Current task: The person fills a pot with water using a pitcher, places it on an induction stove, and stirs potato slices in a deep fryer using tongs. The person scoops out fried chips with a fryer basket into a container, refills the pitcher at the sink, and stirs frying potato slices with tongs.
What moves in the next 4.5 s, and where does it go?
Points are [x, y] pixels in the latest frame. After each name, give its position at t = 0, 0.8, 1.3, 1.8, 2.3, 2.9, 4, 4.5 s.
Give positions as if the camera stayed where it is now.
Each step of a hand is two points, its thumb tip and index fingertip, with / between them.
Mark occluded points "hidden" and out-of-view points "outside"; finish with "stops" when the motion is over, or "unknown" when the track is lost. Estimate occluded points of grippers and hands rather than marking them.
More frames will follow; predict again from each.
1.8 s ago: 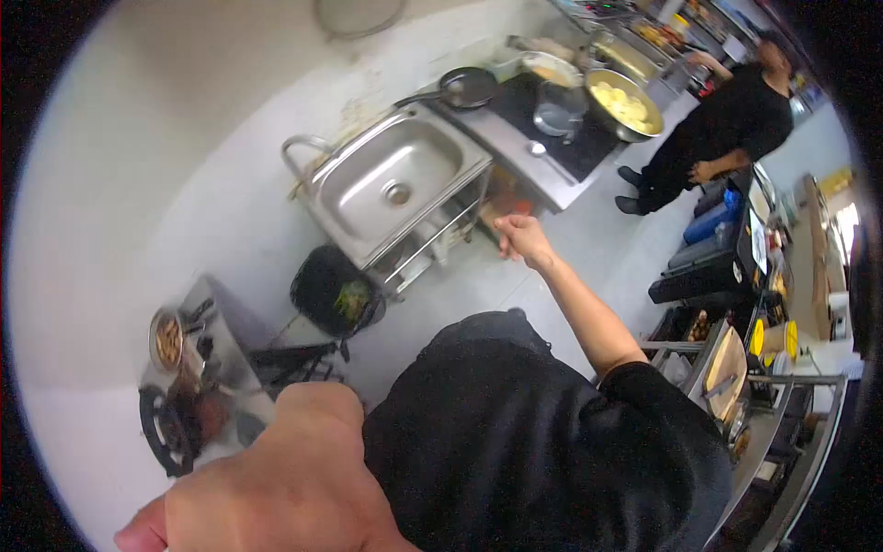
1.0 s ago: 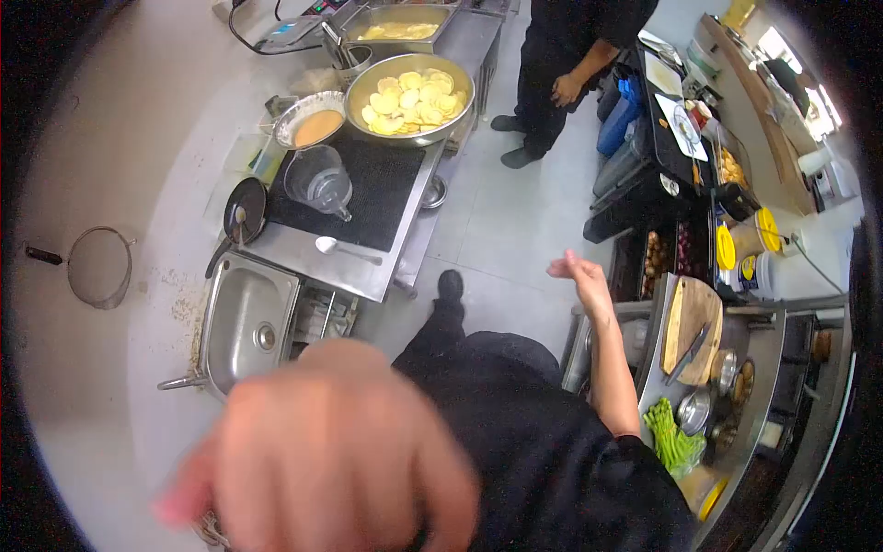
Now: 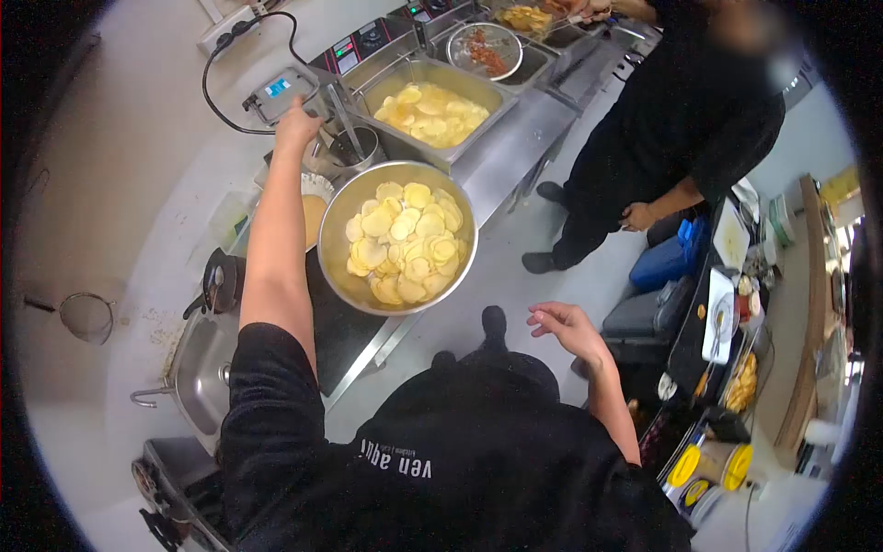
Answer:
metal slotted tongs: [328, 130] [317, 93] [402, 108] [447, 124] [440, 121] [452, 121] [410, 97] [420, 85]
left hand: [320, 120]/[299, 99] [324, 68]/[314, 62] [445, 184]/[445, 170] [323, 298]/[288, 292] [288, 345]/[265, 356] [294, 336]/[282, 347] [294, 320]/[301, 330] [297, 320]/[302, 330]
right hand: [538, 316]/[532, 312] [522, 195]/[512, 204] [426, 135]/[405, 149] [502, 152]/[495, 136] [470, 116]/[473, 115] [485, 117]/[488, 114] [441, 88]/[440, 88] [448, 77]/[450, 79]

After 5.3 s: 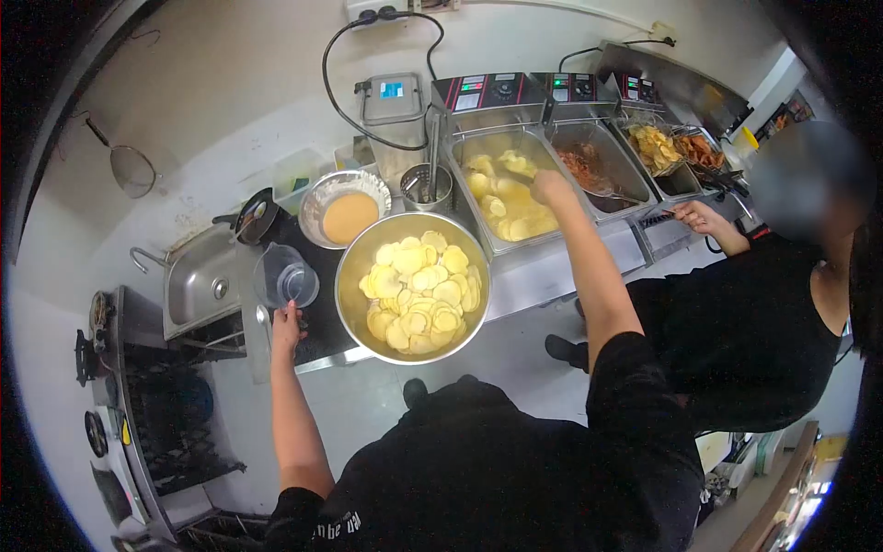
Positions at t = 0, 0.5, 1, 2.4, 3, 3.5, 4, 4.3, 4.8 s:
metal slotted tongs: [519, 175] [525, 180] [550, 221] [555, 205] [565, 204] [537, 221] [540, 219] [538, 238] [537, 248]
left hand: [292, 300]/[294, 310] [292, 300]/[293, 312] [293, 301]/[294, 311] [335, 335]/[327, 338] [352, 318]/[338, 308] stops
right hand: [539, 184]/[542, 184] [550, 191]/[554, 190] [580, 235]/[582, 234] [582, 218]/[585, 216] [586, 201]/[597, 197] [570, 218]/[572, 217] [561, 238]/[566, 241] [552, 283]/[562, 279] [552, 295]/[564, 288]

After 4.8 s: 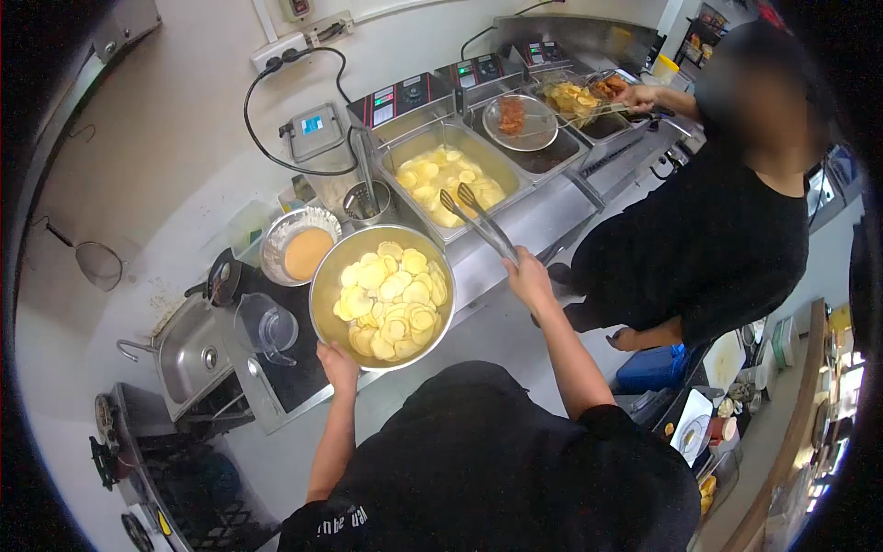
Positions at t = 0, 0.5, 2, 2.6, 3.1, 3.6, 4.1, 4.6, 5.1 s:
metal slotted tongs: [480, 224] [483, 229] [477, 228] [484, 222] [483, 225] [468, 237] [451, 242] [431, 229] [424, 233]
left hand: [335, 342]/[321, 338] [334, 342]/[325, 337] [643, 388]/[636, 371] [349, 337]/[314, 320] [292, 348]/[273, 354] [291, 345]/[258, 356] [313, 341]/[275, 338] [418, 318]/[427, 312] [403, 342]/[393, 321]
right hand: [508, 261]/[517, 252] [509, 271]/[521, 260] [504, 263]/[512, 253] [512, 261]/[517, 253] [510, 265]/[515, 260] [490, 280]/[496, 279] [474, 288]/[479, 285] [443, 287]/[445, 282] [434, 297]/[436, 289]

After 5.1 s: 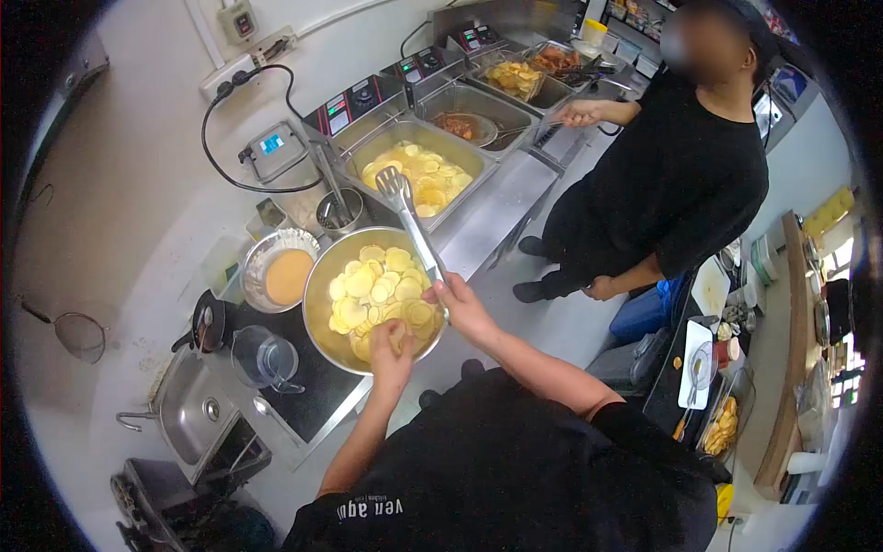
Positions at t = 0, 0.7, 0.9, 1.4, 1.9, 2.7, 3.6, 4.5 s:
metal slotted tongs: [411, 224] [456, 201] [417, 198] [383, 170] [389, 155] [424, 156] [417, 127] [449, 179]
left hand: [413, 336]/[398, 318] [339, 347]/[312, 337] [339, 350]/[315, 337] [339, 351]/[317, 338] [341, 356]/[321, 337] [342, 358]/[329, 337] stops
right hand: [435, 283]/[434, 276] [486, 217]/[492, 215] [443, 208]/[448, 207] [404, 176]/[407, 175] [412, 154]/[412, 152] [448, 153]/[449, 153] [433, 115]/[434, 115] [476, 172]/[478, 171]

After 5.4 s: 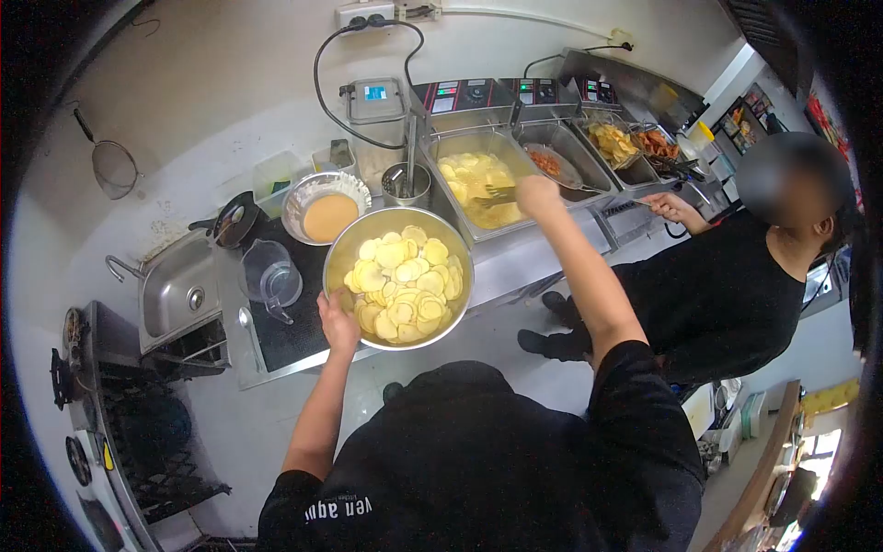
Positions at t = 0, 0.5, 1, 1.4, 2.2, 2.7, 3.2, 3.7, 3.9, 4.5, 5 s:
metal slotted tongs: [497, 195] [524, 198] [514, 211] [504, 183] [513, 204] [510, 215] [516, 216] [514, 219] [515, 221] [515, 228] [515, 233]
right hand: [524, 196]/[525, 195] [542, 194]/[543, 194] [545, 198]/[551, 198] [529, 185]/[532, 186] [538, 213]/[543, 216] [528, 254]/[535, 250] [527, 257]/[534, 253] [522, 261]/[530, 260] [523, 265]/[531, 266] [522, 273]/[531, 275] [520, 277]/[528, 280]

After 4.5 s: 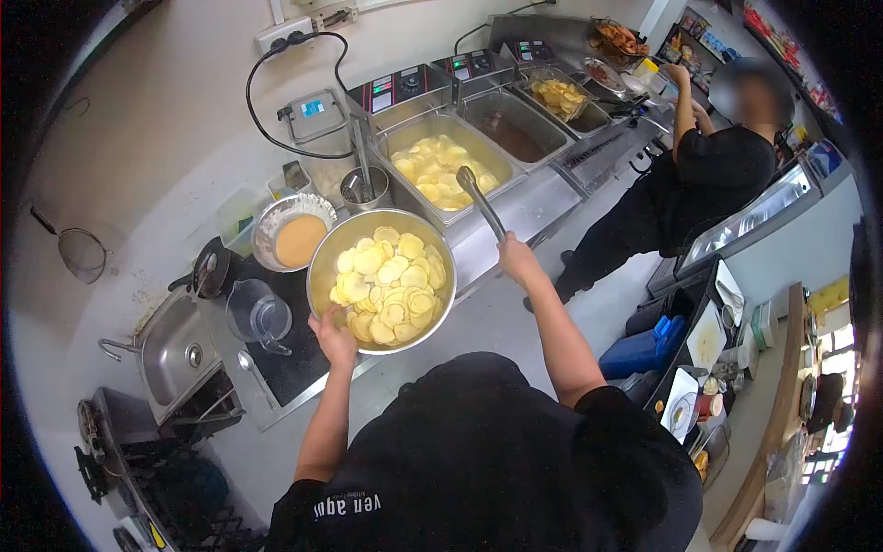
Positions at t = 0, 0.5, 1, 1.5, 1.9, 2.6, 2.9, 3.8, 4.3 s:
metal slotted tongs: [481, 203] [482, 207] [480, 208] [481, 210] [479, 207] [444, 182] [436, 188] [371, 271] [343, 282]
left hand: [337, 328]/[336, 308] [338, 327]/[337, 308] [338, 328]/[337, 307] [337, 328]/[336, 308] [338, 328]/[335, 306] [467, 232]/[462, 234] [468, 232]/[476, 243] [373, 317]/[357, 312] [368, 327]/[360, 330]
right hand: [499, 245]/[508, 244] [498, 249]/[507, 250] [494, 252]/[503, 253] [493, 253]/[501, 254] [494, 251]/[502, 253] [492, 224]/[483, 216] [483, 246]/[472, 228] [489, 337]/[486, 324] [523, 273]/[518, 261]

